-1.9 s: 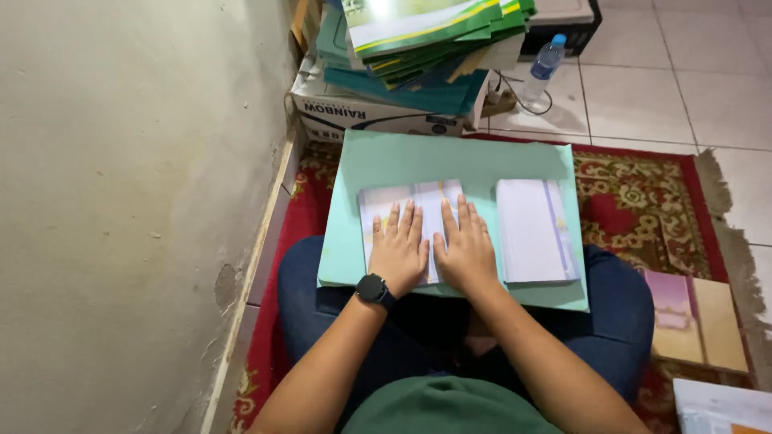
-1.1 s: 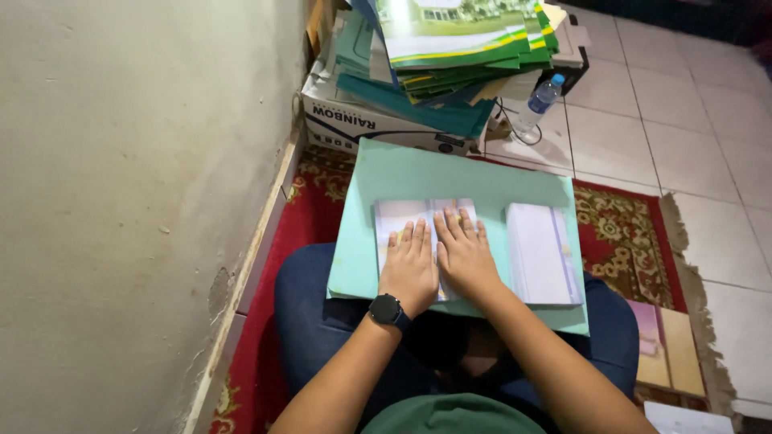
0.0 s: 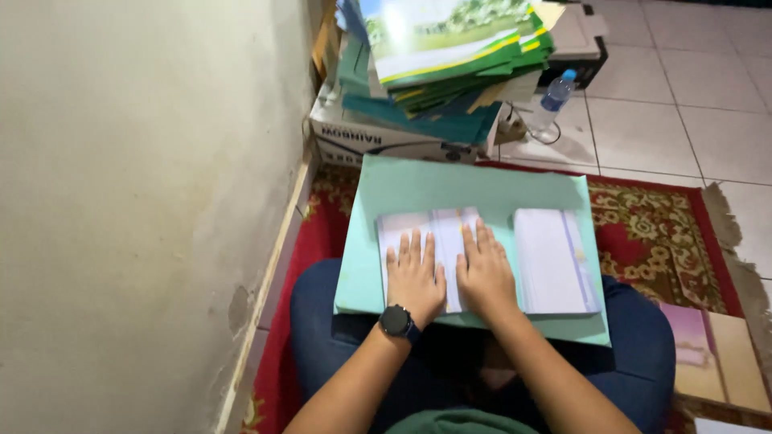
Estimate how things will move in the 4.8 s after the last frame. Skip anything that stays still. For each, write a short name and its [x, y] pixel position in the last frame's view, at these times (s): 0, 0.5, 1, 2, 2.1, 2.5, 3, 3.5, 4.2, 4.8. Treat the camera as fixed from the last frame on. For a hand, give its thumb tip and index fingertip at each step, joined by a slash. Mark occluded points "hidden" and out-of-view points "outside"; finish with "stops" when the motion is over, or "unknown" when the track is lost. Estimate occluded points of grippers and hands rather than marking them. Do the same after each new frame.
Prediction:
left hand: [442, 269]/[430, 235] [456, 250]/[439, 219] [445, 287]/[440, 254] [438, 252]/[433, 223] [437, 255]/[433, 226] [438, 257]/[433, 229] [442, 236]/[430, 207] [446, 265]/[441, 234] [451, 263]/[445, 232] [453, 261]/[450, 231]
right hand: [460, 259]/[466, 228] [468, 253]/[475, 222] [466, 252]/[472, 220] [445, 246]/[437, 214] [444, 245]/[436, 214] [454, 253]/[458, 222] [456, 252]/[458, 221] [455, 252]/[459, 221] [521, 277]/[534, 257] [529, 276]/[579, 245]

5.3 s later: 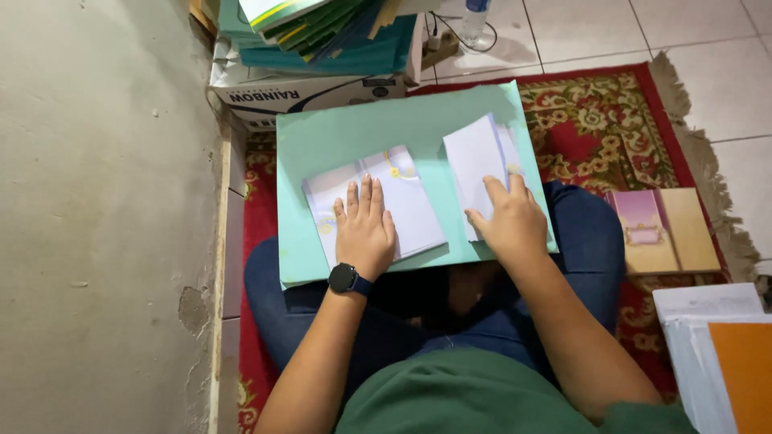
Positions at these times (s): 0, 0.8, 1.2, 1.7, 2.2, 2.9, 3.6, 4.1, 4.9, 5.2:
lavender card with gold ornament: [480, 176] [371, 225] [370, 245] [375, 239] [369, 211] [359, 214] stops
left hand: [387, 214]/[377, 181] [298, 226]/[309, 216] [310, 230]/[324, 230] [363, 247]/[346, 214] [329, 239]/[318, 221] [344, 245]/[327, 215] [355, 195]/[338, 170] [353, 212]/[341, 183] [349, 214]/[333, 185] [354, 219]/[344, 188]
right hand: [469, 215]/[486, 180] [406, 248]/[413, 270] [391, 229]/[387, 222] [360, 273]/[375, 197] [409, 222]/[423, 170] [383, 236]/[384, 196] [383, 272]/[369, 224] [371, 217]/[360, 187] [378, 241]/[364, 208] [389, 211]/[392, 175]

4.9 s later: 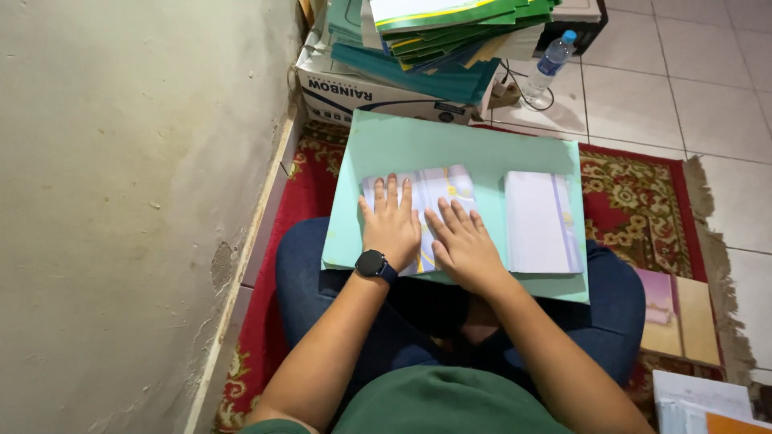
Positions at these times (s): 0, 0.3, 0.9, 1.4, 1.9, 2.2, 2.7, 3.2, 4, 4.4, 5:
stack of folded lavender cards: [542, 223] [542, 223] [542, 223] [558, 222] [598, 222] [575, 214] [582, 218] [606, 201] [567, 205] [545, 208] [537, 206]
lavender card with gold ornament: hidden hidden hidden hidden hidden hidden hidden [597, 210] [554, 211] [538, 210] [541, 210]
left hand: [414, 212]/[407, 182] [418, 217]/[416, 188] [453, 210]/[452, 181] [562, 224]/[536, 185] [572, 218]/[577, 167] [555, 225]/[586, 192] [544, 213]/[554, 209] [583, 214]/[575, 190] [550, 212]/[525, 176] [514, 230]/[520, 206] [505, 228]/[509, 205]
right hand: [433, 244]/[427, 211] [450, 219]/[459, 188] [478, 229]/[475, 202] [586, 223]/[577, 217] [611, 239]/[623, 229] [591, 231]/[586, 207] [594, 231]/[657, 192] [577, 232]/[594, 206] [548, 223]/[559, 211] [537, 216]/[565, 206] [532, 232]/[551, 224]

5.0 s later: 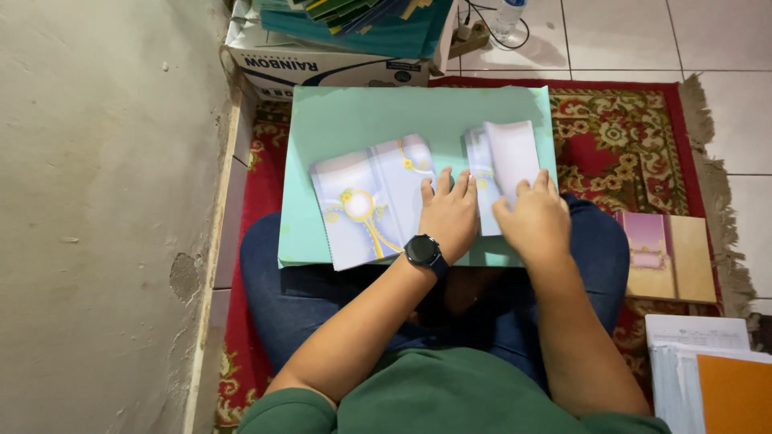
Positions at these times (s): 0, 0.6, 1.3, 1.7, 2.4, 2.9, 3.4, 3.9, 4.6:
lavender card with gold ornament: [513, 175] [440, 156] [385, 192] stops
left hand: [469, 202]/[471, 176] [376, 195]/[333, 155] [359, 208]/[347, 183] [356, 216]/[331, 187] [369, 215]/[336, 183] [371, 215]/[340, 182] [364, 214]/[336, 182] [366, 216]/[339, 183] [366, 217]/[341, 186]
right hand: [502, 202]/[525, 188] [492, 200]/[509, 170] [428, 214]/[438, 171] [430, 216]/[440, 181] [410, 233]/[419, 203] [389, 240]/[376, 201] [367, 185]/[367, 147] stops

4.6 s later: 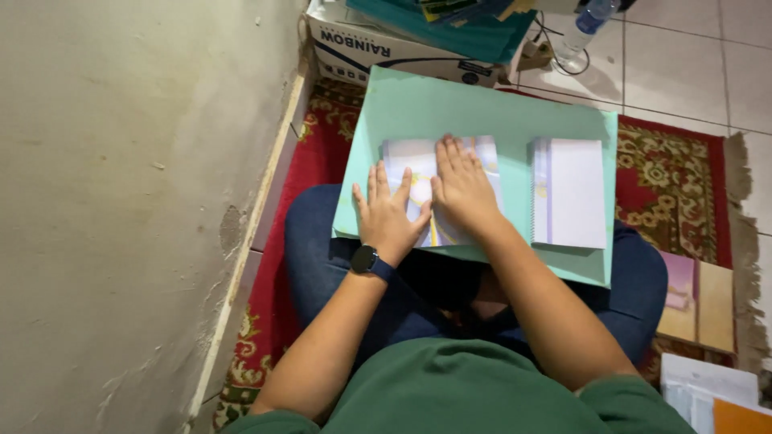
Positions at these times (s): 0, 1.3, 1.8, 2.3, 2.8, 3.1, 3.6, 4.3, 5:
lavender card with gold ornament: [440, 192] [440, 192] [440, 192] [440, 192] [440, 192] [440, 192] [440, 192] [440, 192] [427, 199]
left hand: [429, 205]/[409, 171] [458, 214]/[454, 178] [448, 206]/[459, 189] [446, 192]/[453, 161] [442, 190]/[437, 154] [441, 190]/[436, 153] [435, 189]/[432, 151] [441, 193]/[437, 156] [366, 170]/[339, 164]
right hand: [434, 181]/[440, 144] [472, 194]/[477, 160] [472, 189]/[479, 157] [470, 189]/[477, 155] [448, 190]/[442, 155] [447, 195]/[442, 163] [444, 194]/[451, 157] [452, 203]/[445, 171] [466, 192]/[494, 167]

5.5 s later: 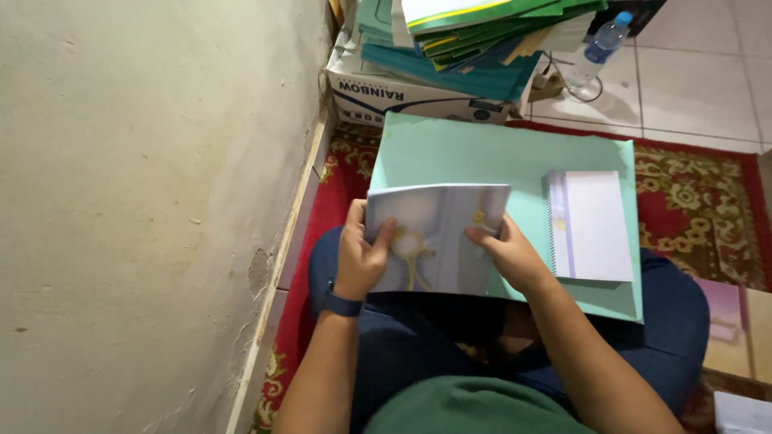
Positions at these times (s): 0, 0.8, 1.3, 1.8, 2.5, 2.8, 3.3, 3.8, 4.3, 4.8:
stack of unfolded lavender cards: [435, 239] [471, 224] [472, 223] [474, 229] [454, 217] stops
lavender card with gold ornament: [435, 239] [471, 229] [472, 228] [474, 233] [454, 217] stops
left hand: [397, 221]/[389, 215] [428, 228]/[445, 201] [426, 231]/[407, 201] [426, 242]/[412, 214] [460, 239]/[450, 205] [463, 239]/[453, 204] [461, 237]/[450, 201] [467, 230]/[454, 198] [473, 193]/[463, 161] [466, 197]/[462, 164]
right hand: [465, 235]/[474, 206] [488, 240]/[484, 197] [516, 249]/[515, 227] [514, 251]/[512, 224] [483, 217]/[491, 198] [492, 227]/[510, 191] [463, 193]/[448, 159] [477, 215]/[483, 181] [479, 221]/[485, 185] [478, 223]/[484, 187]

